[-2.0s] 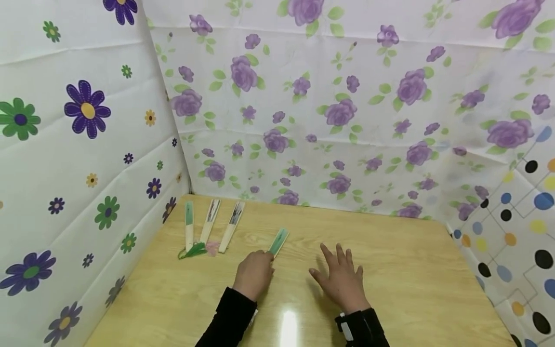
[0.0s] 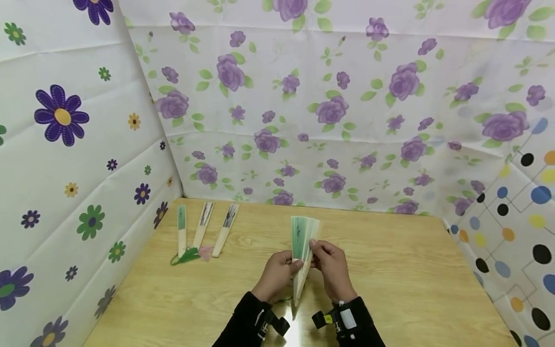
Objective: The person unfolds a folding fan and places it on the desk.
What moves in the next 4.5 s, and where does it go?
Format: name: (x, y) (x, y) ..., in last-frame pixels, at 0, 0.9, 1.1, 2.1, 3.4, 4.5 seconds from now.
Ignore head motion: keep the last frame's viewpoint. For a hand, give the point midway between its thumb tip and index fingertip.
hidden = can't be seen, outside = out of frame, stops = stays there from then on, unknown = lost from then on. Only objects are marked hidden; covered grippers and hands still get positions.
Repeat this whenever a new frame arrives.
green folding fan with green tassel: (302, 253) (302, 240) (302, 240) (300, 238) (298, 231) (299, 230)
left hand: (301, 255) (295, 244) (295, 244) (289, 246) (283, 242) (280, 244)

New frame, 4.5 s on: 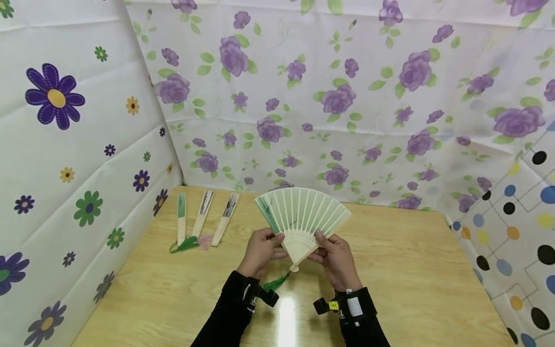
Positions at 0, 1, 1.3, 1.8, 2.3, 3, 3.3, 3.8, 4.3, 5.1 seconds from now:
green folding fan with green tassel: (300, 223) (299, 218) (298, 215) (299, 215) (298, 213) (297, 210) (296, 209) stops
left hand: (281, 236) (278, 231) (276, 229) (276, 228) (273, 228) (271, 228) (270, 227) (271, 226) stops
right hand: (310, 231) (311, 229) (313, 227) (314, 226) (314, 226) (315, 226) (315, 226) (317, 225) (321, 223) (317, 226)

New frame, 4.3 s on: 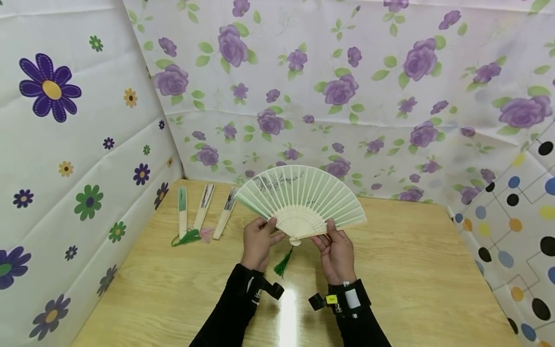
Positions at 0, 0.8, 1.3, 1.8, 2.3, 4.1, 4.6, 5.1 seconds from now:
green folding fan with green tassel: (300, 200) (297, 199) (295, 197) (297, 196) (297, 194) (423, 233) stops
left hand: (274, 219) (271, 216) (270, 217) (271, 216) (270, 216) (380, 225) (374, 229) (243, 213)
right hand: (322, 217) (318, 219) (321, 218) (322, 220) (324, 217) (442, 256) (446, 277) (326, 242)

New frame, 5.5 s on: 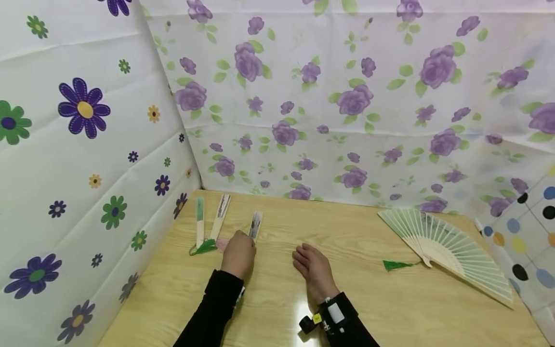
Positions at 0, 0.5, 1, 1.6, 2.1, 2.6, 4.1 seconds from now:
white folding fan with blossoms and birds: (252, 236) (287, 249) (306, 256) (305, 255) (310, 248) (311, 247) (310, 239)
left hand: (251, 247) (285, 252) (308, 250) (308, 255) (307, 252) (307, 251) (300, 242)
right hand: (301, 244) (299, 237) (303, 232) (302, 237) (313, 239) (313, 236) (314, 241)

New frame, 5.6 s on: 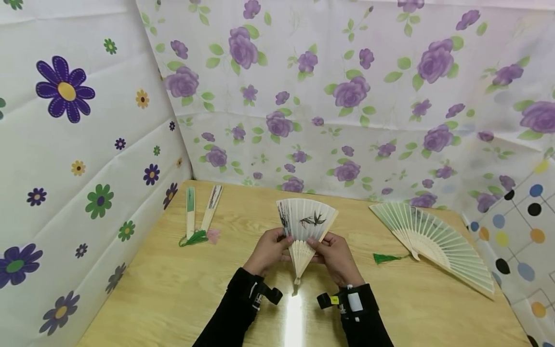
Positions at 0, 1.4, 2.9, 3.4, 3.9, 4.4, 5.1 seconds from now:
white folding fan with blossoms and birds: (304, 233) (303, 226) (304, 220) (304, 217) (304, 216) (304, 213) (304, 209)
left hand: (292, 236) (286, 231) (281, 226) (280, 225) stops
right hand: (304, 235) (309, 230) (315, 225) (317, 224) (318, 223) (320, 223) (324, 221)

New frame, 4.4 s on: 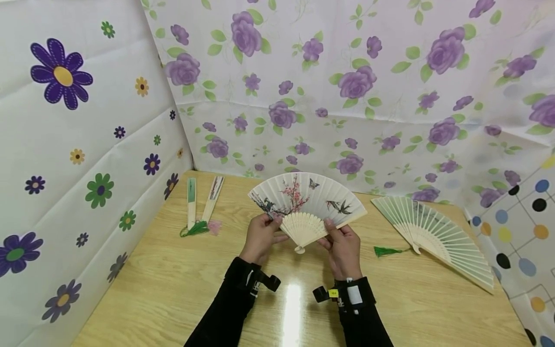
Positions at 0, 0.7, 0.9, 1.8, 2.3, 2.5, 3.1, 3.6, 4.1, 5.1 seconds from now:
white folding fan with blossoms and birds: (306, 206) (306, 203) (306, 203) (307, 200) (308, 198) (308, 197) (308, 196) (310, 196) (312, 195) (399, 266)
left hand: (280, 217) (279, 216) (278, 215) (278, 215) (278, 216) (278, 214) (278, 215) (279, 216) (282, 216) (348, 248)
right hand: (322, 216) (326, 215) (327, 215) (329, 215) (331, 216) (332, 216) (333, 216) (335, 217) (339, 219) (437, 296)

